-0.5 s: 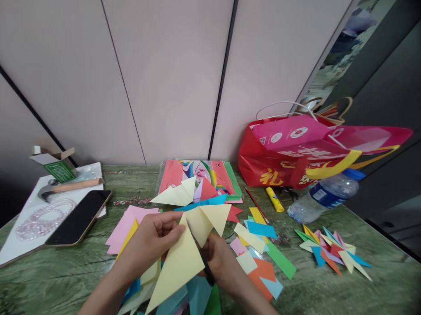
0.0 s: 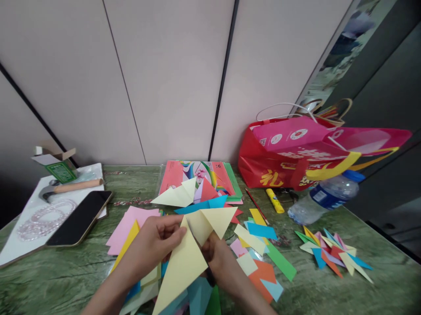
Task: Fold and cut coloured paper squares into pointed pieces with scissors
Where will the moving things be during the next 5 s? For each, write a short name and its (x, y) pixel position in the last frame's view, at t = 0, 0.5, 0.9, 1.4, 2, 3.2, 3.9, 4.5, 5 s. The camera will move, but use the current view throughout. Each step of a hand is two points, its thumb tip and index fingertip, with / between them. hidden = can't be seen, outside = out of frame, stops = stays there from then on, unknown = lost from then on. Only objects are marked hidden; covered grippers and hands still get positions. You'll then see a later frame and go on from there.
black-handled scissors: (209, 272) (209, 272) (207, 270) (205, 263) (200, 265) (204, 262) (206, 263) (208, 245) (210, 236)
large pale yellow paper triangle: (182, 266) (181, 268) (179, 270) (178, 267) (169, 257) (189, 265) (192, 266) (150, 270) (151, 290)
pale yellow folded paper piece: (212, 221) (212, 222) (210, 221) (210, 221) (190, 216) (209, 226) (203, 224) (182, 250) (186, 253)
left hand: (188, 227)/(196, 230) (189, 227)/(196, 234) (190, 222)/(198, 226) (192, 220)/(182, 232) (183, 214)/(182, 217) (192, 222)/(186, 207) (192, 223)/(186, 203) (161, 228)/(163, 226) (179, 249)/(187, 237)
right hand: (180, 268)/(191, 242) (184, 268)/(197, 248) (179, 272)/(192, 246) (179, 271)/(186, 246) (182, 293)/(182, 252) (181, 276)/(186, 255) (181, 270)/(186, 257) (191, 241)/(196, 247) (196, 233)/(199, 236)

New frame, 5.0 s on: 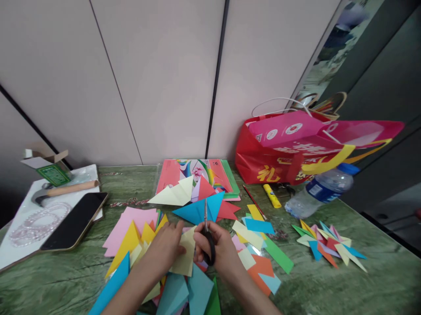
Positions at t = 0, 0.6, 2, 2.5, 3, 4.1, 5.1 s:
black-handled scissors: (207, 234) (211, 233) (198, 253) stops
pale yellow folded paper piece: (184, 252) (172, 211) (173, 196) (178, 200) (179, 198) (176, 199) (181, 204)
left hand: (177, 248)/(185, 236) (170, 203)/(167, 209) (180, 214)/(173, 196) (186, 218)/(179, 198) (187, 218)/(180, 199) (187, 219)/(179, 199) (181, 216)/(173, 197)
right hand: (193, 232)/(196, 234) (197, 229)/(200, 226) (180, 274)/(184, 251) (182, 271)/(184, 251) (183, 271)/(184, 250) (181, 263)/(186, 255) (179, 273)/(184, 249)

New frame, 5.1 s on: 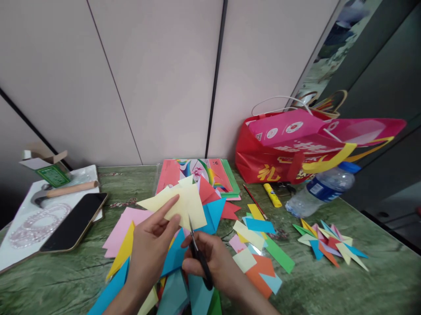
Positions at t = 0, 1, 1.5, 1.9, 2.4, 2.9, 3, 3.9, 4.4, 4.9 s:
black-handled scissors: (198, 253) (201, 251) (201, 251) (200, 254) (201, 254) (202, 254) (202, 254) (203, 255) (205, 258) (206, 258)
pale yellow folded paper piece: (180, 204) (182, 206) (179, 203) (181, 211) (181, 212) (180, 212) (180, 212) (183, 215) (182, 221) (182, 221)
left hand: (181, 216)/(173, 197) (181, 217)/(174, 198) (180, 212)/(168, 194) (188, 219)/(188, 225) (191, 223)/(189, 228) (190, 223)/(188, 236) (190, 224)/(188, 236) (184, 216)/(185, 233) (188, 221)/(188, 239) (189, 222)/(186, 240)
right hand: (179, 274)/(184, 250) (182, 259)/(187, 254) (183, 256)/(187, 254) (181, 270)/(187, 247) (183, 269)/(189, 252) (180, 264)/(187, 251) (180, 263)/(187, 252) (181, 266)/(186, 254) (186, 264)/(187, 253) (181, 264)/(185, 254)

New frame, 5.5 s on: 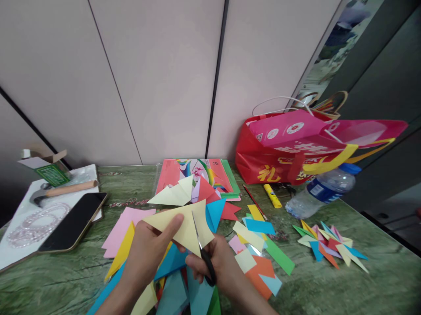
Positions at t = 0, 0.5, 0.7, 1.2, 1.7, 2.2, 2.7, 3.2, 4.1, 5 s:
black-handled scissors: (205, 255) (206, 258) (206, 258) (207, 258) (207, 257) (241, 222) (234, 221) (226, 219) (233, 219) (198, 257)
pale yellow folded paper piece: (182, 222) (182, 233) (182, 232) (182, 232) (182, 232) (161, 231) (143, 238) (143, 238) (143, 238) hidden
pale yellow paper strip: hidden (207, 231) (208, 230) (208, 231) (208, 229) (260, 216) (248, 233) stops
blue folded paper piece: (214, 212) (214, 212) (214, 212) (214, 212) (214, 212) (214, 212) (214, 212) (197, 216) (191, 212) (178, 200)
left hand: (184, 216)/(184, 238) (189, 222)/(184, 246) (190, 222)/(186, 245) (190, 222)/(184, 245) (191, 220)/(185, 244) (171, 221)/(167, 222) (174, 226)/(175, 225) (183, 226)/(186, 224) (192, 218)/(188, 228) (177, 213)/(178, 227)
right hand: (180, 264)/(181, 258) (183, 256)/(188, 262) (184, 256)/(192, 259) (188, 248)/(186, 257) (188, 248)/(191, 258) (237, 210)/(235, 212) (224, 211)/(229, 205) (212, 219)/(222, 210) (218, 215)/(225, 207) (184, 278)/(183, 254)

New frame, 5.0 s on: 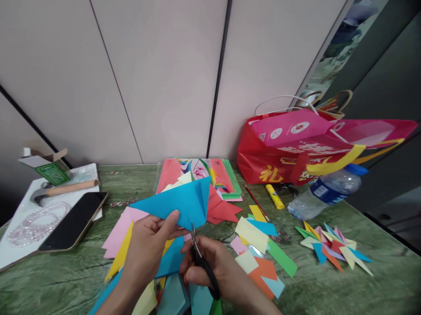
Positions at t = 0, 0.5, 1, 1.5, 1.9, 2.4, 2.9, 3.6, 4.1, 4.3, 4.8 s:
blue folded paper piece: (183, 203) (183, 202) (184, 202) (185, 202) (185, 203) (183, 202) (187, 206) (188, 206) (188, 205) (187, 205) (197, 210)
left hand: (179, 213)/(180, 227) (180, 215)/(178, 230) (181, 214)/(181, 228) (180, 214)/(179, 229) (181, 215)/(181, 226) (180, 214)/(181, 225) (187, 216)/(187, 235) (188, 216)/(185, 239) (188, 216)/(185, 241) (188, 217)/(187, 240) (193, 224)/(191, 246)
right hand: (185, 280)/(185, 255) (185, 283)/(185, 255) (185, 283)/(186, 258) (184, 281)/(186, 257) (183, 278)/(187, 257) (184, 269)/(189, 260) (183, 276)/(187, 251) (183, 275)/(189, 256) (185, 264)/(189, 259) (186, 264)/(190, 258) (184, 274)/(194, 256)

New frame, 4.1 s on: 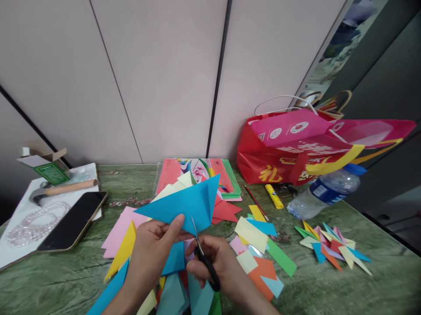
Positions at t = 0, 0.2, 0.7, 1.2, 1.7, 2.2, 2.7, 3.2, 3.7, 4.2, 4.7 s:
blue folded paper piece: (187, 205) (187, 205) (196, 210) (196, 210) (194, 211) (192, 212) (194, 217) (196, 216) (196, 217) (195, 218) (193, 221)
left hand: (187, 217)/(185, 241) (187, 217)/(186, 240) (193, 225)/(191, 246) (194, 223)/(193, 246) (191, 225)/(189, 250) (184, 217)/(182, 232) (188, 223)/(184, 245) (191, 224)/(186, 248) (190, 224)/(185, 248) (191, 220)/(188, 256) (192, 220)/(185, 259)
right hand: (185, 264)/(189, 259) (185, 264)/(189, 258) (183, 275)/(194, 256) (184, 269)/(198, 256) (186, 263)/(193, 255) (181, 273)/(191, 253) (187, 271)/(186, 255) (188, 274)/(189, 260) (185, 270)/(191, 261) (186, 270)/(190, 261) (186, 270)/(186, 265)

